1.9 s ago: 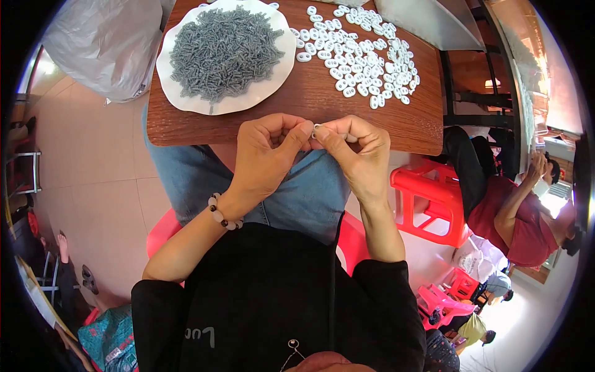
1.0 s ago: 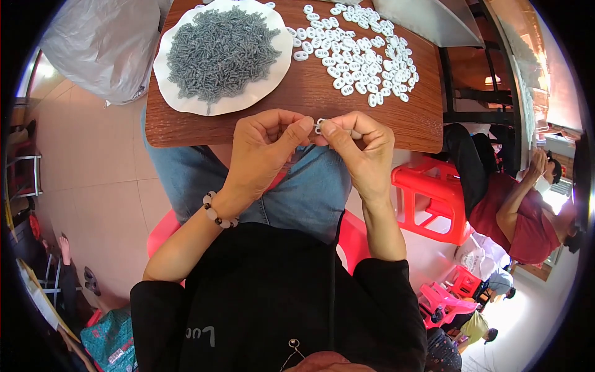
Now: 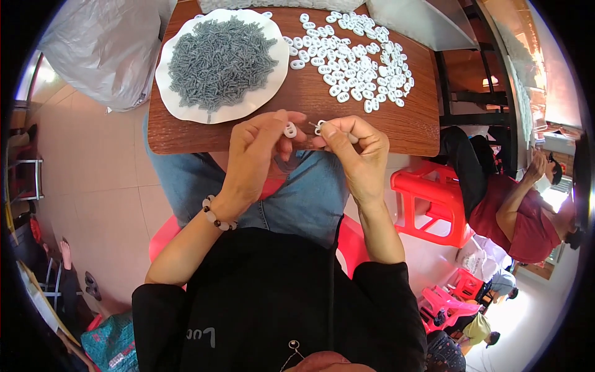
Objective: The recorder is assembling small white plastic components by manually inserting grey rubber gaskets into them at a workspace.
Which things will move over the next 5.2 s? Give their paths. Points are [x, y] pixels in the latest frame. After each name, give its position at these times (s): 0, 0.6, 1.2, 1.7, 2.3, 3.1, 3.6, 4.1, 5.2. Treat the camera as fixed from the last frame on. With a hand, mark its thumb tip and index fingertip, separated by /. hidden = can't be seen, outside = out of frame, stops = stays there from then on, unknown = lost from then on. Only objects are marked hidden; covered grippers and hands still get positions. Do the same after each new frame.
white plastic two-hole insert: [320, 128] [327, 126] [328, 140] [324, 142] [322, 142] [321, 148] [329, 160] [329, 162] [328, 157]
white oval plastic shell: [290, 130] [297, 122] [306, 132] [307, 134] [309, 135] [315, 144] [321, 153] [325, 155] [322, 150]
small grey spring: [312, 124] [319, 122] [319, 137] [318, 138] [317, 139] hidden hidden hidden hidden
left hand: [289, 118]/[301, 122] [292, 117]/[301, 110] [297, 126]/[309, 120] [299, 128]/[311, 122] [301, 131]/[311, 126] [311, 135]/[320, 133] [315, 146]/[322, 150] [315, 149]/[322, 156] [314, 139]/[317, 160]
right hand: [328, 127]/[322, 130] [336, 125]/[331, 129] [336, 136]/[335, 144] [331, 139]/[333, 147] [330, 139]/[330, 146] [327, 150]/[331, 140] [338, 172]/[311, 125] [331, 179]/[309, 131] [327, 170]/[314, 133]

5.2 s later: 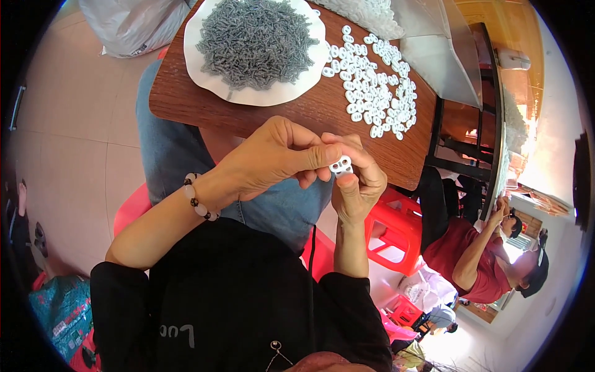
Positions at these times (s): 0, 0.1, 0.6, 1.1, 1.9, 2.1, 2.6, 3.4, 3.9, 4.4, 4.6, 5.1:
white plastic two-hole insert: [344, 172] [345, 172] [346, 172] [344, 173] [348, 172] [349, 173] [347, 171] [341, 164] [336, 153] [332, 147] stops
white oval plastic shell: [340, 165] [342, 164] [346, 163] [344, 164] [348, 166] [349, 167] [347, 166] [340, 160] [334, 147] [330, 143] stops
left hand: [338, 152]/[332, 172] [339, 151]/[332, 172] [340, 157]/[337, 178] [339, 162]/[334, 180] [344, 165]/[332, 188] [345, 166]/[337, 185] [342, 166]/[330, 187] [331, 162]/[330, 176] [329, 145]/[332, 158] [324, 140]/[327, 148] [325, 138]/[329, 144] [324, 136]/[325, 149]
right hand: [342, 184]/[334, 145] [344, 184]/[335, 147] [347, 184]/[339, 149] [343, 184]/[333, 141] [350, 182]/[334, 149] [351, 183]/[336, 149] [350, 179]/[334, 150] [342, 169]/[330, 146] [340, 159]/[328, 128] [341, 155]/[326, 121] [345, 151]/[324, 121] [354, 153]/[326, 121]

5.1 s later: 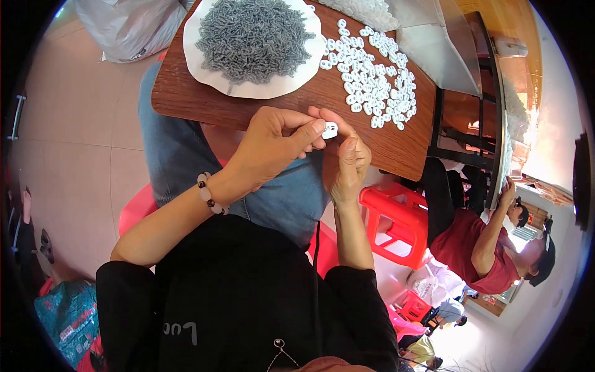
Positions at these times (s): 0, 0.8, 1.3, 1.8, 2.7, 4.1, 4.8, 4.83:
right hand: [354, 140]/[325, 111] [352, 137]/[326, 110] [345, 138]/[325, 110] [339, 137]/[322, 111] [328, 143]/[321, 112] [472, 45]/[467, 42] [392, 90]/[392, 80] [392, 89]/[392, 80]

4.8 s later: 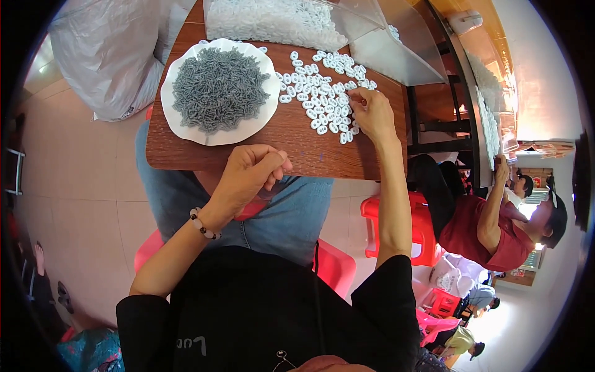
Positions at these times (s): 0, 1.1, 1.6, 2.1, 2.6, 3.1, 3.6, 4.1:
white plastic two-hole insert: hidden [357, 103] [334, 125] [316, 133] [297, 126] [275, 126] [278, 129] [282, 132]
left hand: [282, 154]/[288, 169] [295, 163]/[295, 174] [222, 112]/[217, 104] [215, 109]/[217, 98] [233, 104]/[232, 85] [259, 127]/[262, 113] [263, 124]/[266, 117] [271, 132]/[272, 134]
right hand: [357, 102]/[355, 94] [356, 104]/[357, 102] [332, 128]/[333, 121] [315, 134]/[314, 129] [298, 129]/[298, 123] [276, 131]/[275, 121] [276, 128]/[273, 125] [283, 134]/[286, 126]

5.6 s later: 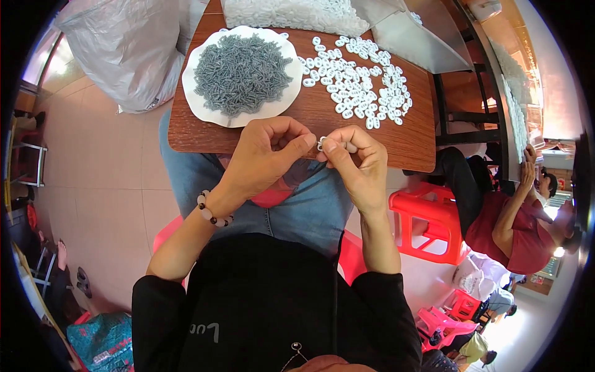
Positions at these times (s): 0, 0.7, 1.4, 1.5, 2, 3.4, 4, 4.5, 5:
white plastic two-hole insert: [322, 144] [322, 145] [322, 144] [320, 144] [320, 144] [393, 129] [406, 131] [391, 125] [376, 120]
left hand: [312, 140]/[313, 143] [312, 141]/[312, 144] [312, 142]/[312, 144] [313, 142]/[312, 145] [312, 143]/[312, 146] [342, 128]/[339, 112] [345, 119]/[347, 106] [341, 115]/[343, 110] [354, 145]/[359, 135]
right hand: [330, 141]/[326, 146] [330, 143]/[326, 148] [329, 142]/[326, 146] [328, 143]/[325, 146] [325, 142]/[321, 146] [399, 129]/[390, 130] [415, 131]/[406, 131] [402, 125]/[393, 125] [385, 122]/[376, 123]

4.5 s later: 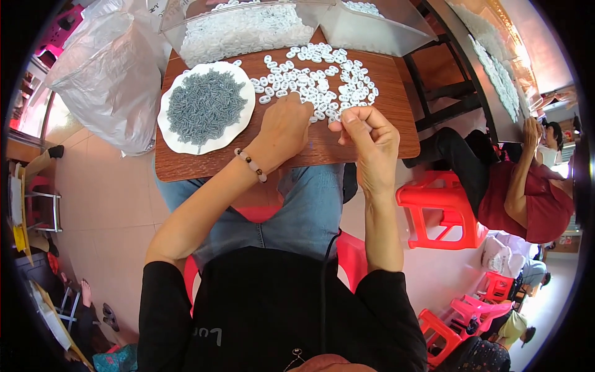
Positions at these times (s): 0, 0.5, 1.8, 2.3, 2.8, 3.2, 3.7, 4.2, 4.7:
white plastic two-hole insert: [338, 117] [325, 118] [302, 144] [298, 149] [295, 148] [294, 148] [287, 146] [306, 160] [288, 163]
white oval plastic shell: hidden [317, 139] [284, 142] [284, 142] [283, 142] [285, 142] [284, 144] [292, 159] [281, 156]
left hand: [305, 122]/[305, 116] [309, 147]/[311, 136] [273, 140]/[284, 142] [273, 140]/[284, 143] [272, 141]/[282, 143] [273, 142]/[282, 144] [275, 144]/[282, 144] [288, 151]/[289, 168] [273, 150]/[282, 170]
right hand: [348, 114]/[341, 117] [335, 116]/[327, 120] [311, 138]/[310, 147] [304, 143]/[307, 153] [302, 144]/[305, 152] [300, 144]/[304, 152] [295, 148]/[297, 152] [301, 162]/[291, 136] [290, 172]/[278, 140]

